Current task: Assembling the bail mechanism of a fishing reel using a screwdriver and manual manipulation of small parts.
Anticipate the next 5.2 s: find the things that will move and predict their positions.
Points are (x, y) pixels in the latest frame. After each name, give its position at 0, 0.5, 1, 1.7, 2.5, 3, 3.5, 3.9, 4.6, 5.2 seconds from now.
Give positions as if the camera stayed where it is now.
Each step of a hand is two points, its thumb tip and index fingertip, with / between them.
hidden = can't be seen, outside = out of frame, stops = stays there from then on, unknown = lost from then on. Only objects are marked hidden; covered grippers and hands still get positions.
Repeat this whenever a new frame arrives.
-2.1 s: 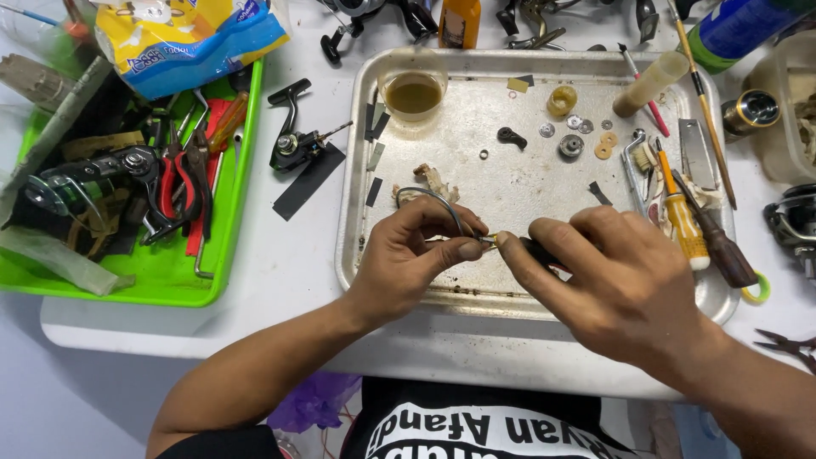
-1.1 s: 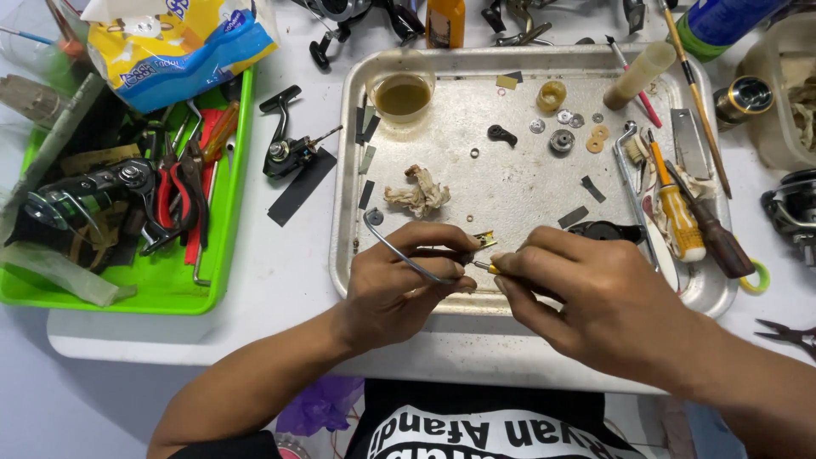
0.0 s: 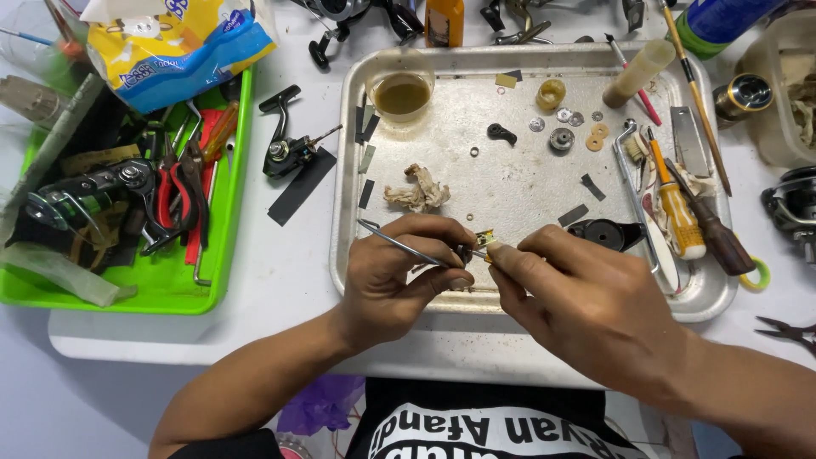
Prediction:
curved metal bail wire: (400, 245) (403, 239) (404, 233) (438, 204) (411, 229) (410, 226) (407, 228) (399, 248) (387, 288) (410, 217)
black and orange screwdriver: (497, 260) (504, 261) (496, 259) (505, 261) (499, 258) (523, 263) (524, 263) (533, 271) (532, 276) (535, 266)
left hand: (470, 277)/(463, 268) (471, 272)/(464, 264) (465, 268)/(456, 258) (440, 239)/(444, 235) (474, 277)/(467, 268) (467, 271)/(459, 264) (462, 270)/(457, 259) (463, 282)/(456, 274) (462, 290)/(461, 286) (444, 261)/(434, 247)
right hand: (493, 271)/(497, 255) (492, 268)/(491, 256) (490, 264)/(492, 250) (503, 267)/(505, 252) (496, 267)/(502, 254) (497, 264)/(501, 253) (510, 259)/(493, 256) (504, 266)/(493, 261) (494, 276)/(497, 275) (497, 273)/(491, 258)

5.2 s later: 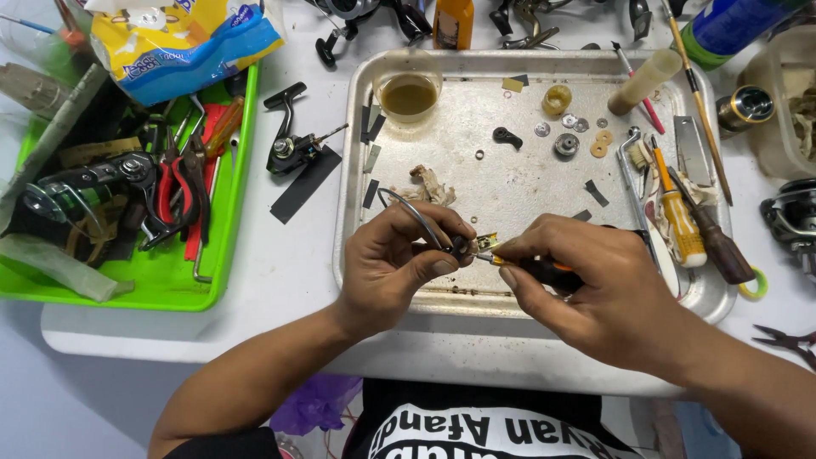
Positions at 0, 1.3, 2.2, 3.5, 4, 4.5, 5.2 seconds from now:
curved metal bail wire: (418, 217) (427, 196) (426, 213) (425, 193) (469, 169) (479, 176) (479, 159)
black and orange screwdriver: (542, 269) (533, 268) (520, 279) (537, 217) (512, 209) (539, 214) (539, 214)
left hand: (451, 262)/(441, 248) (463, 254)/(462, 245) (474, 271)/(466, 262) (443, 239)/(450, 221) (454, 224)/(462, 217) (463, 236)/(470, 228) (452, 222)/(465, 215)
right hand: (503, 275)/(497, 260) (501, 266)/(495, 254) (504, 267)/(500, 265) (518, 226)/(515, 225) (525, 213)/(520, 204) (507, 199)/(504, 163) (520, 174)/(516, 173)

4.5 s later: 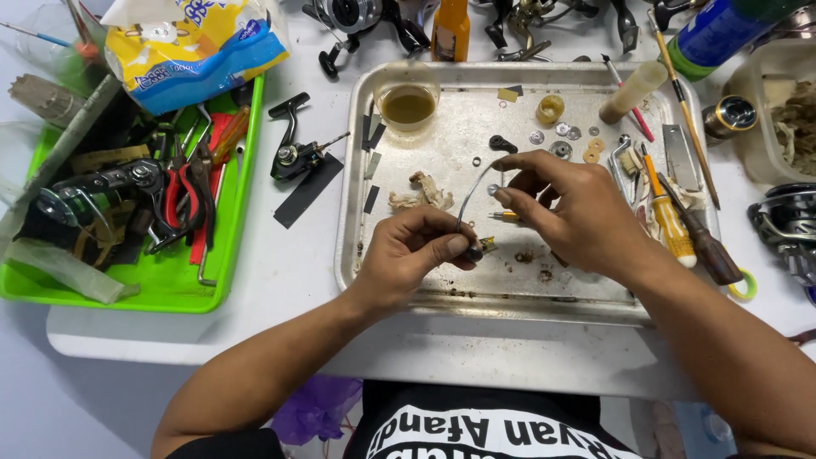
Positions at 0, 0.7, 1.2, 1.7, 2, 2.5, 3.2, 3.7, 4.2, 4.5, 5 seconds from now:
curved metal bail wire: (478, 180) (478, 165) (484, 154) (515, 122) (523, 110) (531, 109) (521, 135) (519, 147) (527, 164) stops
crumpled stained tissue: (422, 193) (422, 193) (422, 193) (422, 193) (422, 193) (435, 196) (405, 191) stops
tiny brass washer: (471, 223) (471, 223) (471, 223) (471, 223) (471, 223) (471, 223) (471, 223) (471, 223) (466, 205) hidden hidden
left hand: (463, 236)/(470, 230) (452, 223)/(465, 217) (436, 195)/(434, 165) (420, 175)/(411, 183) (416, 180)/(418, 147) (426, 209)/(438, 197) (426, 221)/(445, 184) (477, 217)/(463, 217) (468, 209)/(459, 191) (423, 110)/(413, 101) (382, 79)/(371, 59)
right hand: (505, 202)/(501, 168) (517, 178)/(513, 177) (525, 189)/(528, 192) (538, 167)/(542, 171) (552, 159)/(557, 164) (566, 160)/(571, 165) (556, 151)/(555, 157) (556, 161)/(566, 169) (562, 184)/(588, 188) (561, 184)/(592, 194) (559, 185)/(584, 180)

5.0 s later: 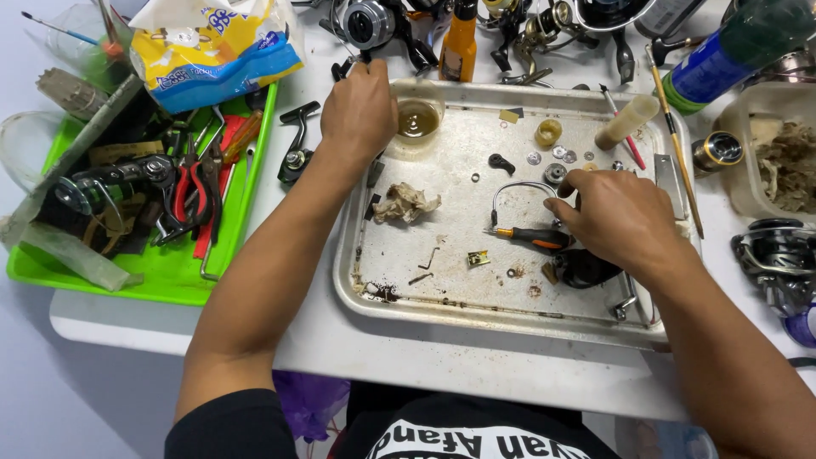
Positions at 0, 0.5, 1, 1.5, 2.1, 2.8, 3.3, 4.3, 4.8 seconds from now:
small plastic cup of brown liquid: (416, 119) (428, 118) (449, 188) (443, 199) (450, 215) (444, 229) (449, 225) (425, 243) (435, 248)
small brass bracket: (478, 259) (478, 259) (478, 259) (478, 259) (478, 259) (478, 259) (478, 259) (478, 259) (500, 269)
left hand: (389, 94)/(380, 75) (414, 108)/(402, 101) (416, 164)/(421, 152) (415, 177)/(418, 166) (426, 192)/(431, 181) (433, 208)/(436, 200) (432, 204)/(435, 196) (420, 219)/(421, 212) (427, 227)/(435, 219)
right hand: (550, 205)/(575, 202) (539, 218)/(565, 209) (483, 279)/(474, 259) (460, 276)/(446, 267) (477, 259)/(469, 253) (476, 225)/(480, 218) (433, 282)/(430, 277) (522, 267)/(524, 240) (518, 285)/(525, 259)

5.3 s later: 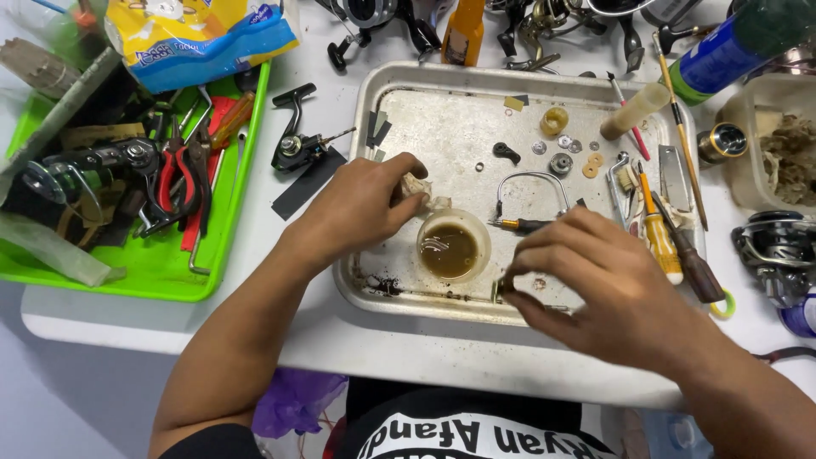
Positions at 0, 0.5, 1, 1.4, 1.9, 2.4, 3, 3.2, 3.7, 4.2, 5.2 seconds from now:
crumpled stained tissue: (418, 191) (418, 191) (418, 191) (418, 191) (418, 191) (418, 191) (418, 191) (418, 191) (418, 191) (418, 191) (457, 223)
small brass bracket: (501, 291) (503, 261) (499, 250) (484, 256) (488, 246) (486, 236) (490, 241) (484, 241) (483, 240) (389, 165) (433, 191)
left hand: (423, 200)/(423, 181) (468, 250)/(471, 220) (489, 263)/(493, 237) (483, 272)/(490, 248) (485, 259)/(484, 236) (473, 248)/(479, 227) (477, 250)/(483, 233) (476, 248)/(479, 226) (475, 250)/(480, 229) (393, 183)/(378, 153) (432, 208)/(430, 175)
right hand: (497, 290)/(514, 267) (499, 277)/(518, 261) (496, 263)/(519, 245) (502, 310)/(518, 290) (530, 256)/(534, 235) (510, 249)/(502, 212) (507, 263)/(512, 244) (506, 285)/(508, 275) (513, 276)/(500, 260) (467, 217)/(461, 196) (453, 203)/(453, 186)

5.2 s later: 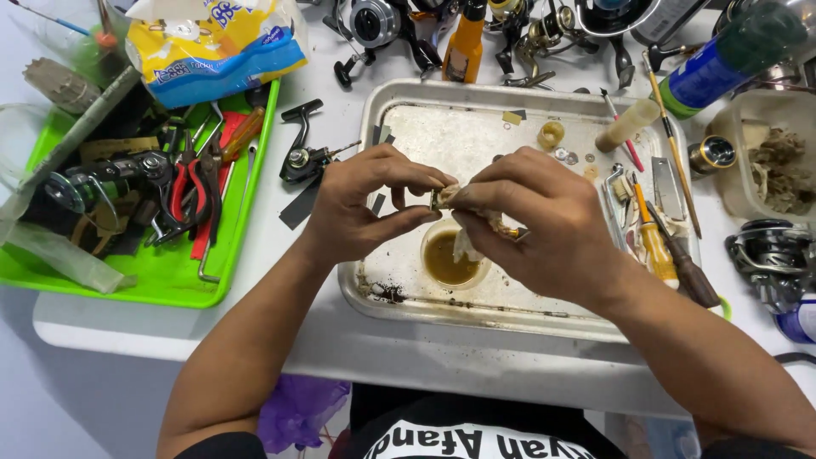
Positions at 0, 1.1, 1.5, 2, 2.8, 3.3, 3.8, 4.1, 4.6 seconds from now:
crumpled stained tissue: (464, 227) (490, 252) (486, 248) (499, 242) (496, 255) (495, 273) (417, 246) (386, 267) (413, 266)
small brass bracket: (440, 199) (457, 228) (462, 235) (468, 236) (476, 250) (467, 251) (377, 229) (357, 248) (363, 252)
left hand: (438, 216)/(437, 185) (451, 240)/(456, 210) (463, 248)/(465, 225) (465, 251)/(466, 224) (467, 257)/(476, 227) (457, 260)/(462, 233) (375, 240)/(373, 218) (352, 254)/(354, 236) (357, 259)/(363, 241)
right hand: (459, 211)/(459, 194) (484, 245)/(480, 225) (466, 240)/(481, 219) (486, 234)/(499, 218) (494, 256)/(495, 248) (476, 281)/(467, 257) (403, 254)/(382, 229) (378, 276)/(359, 256) (389, 266)/(380, 257)

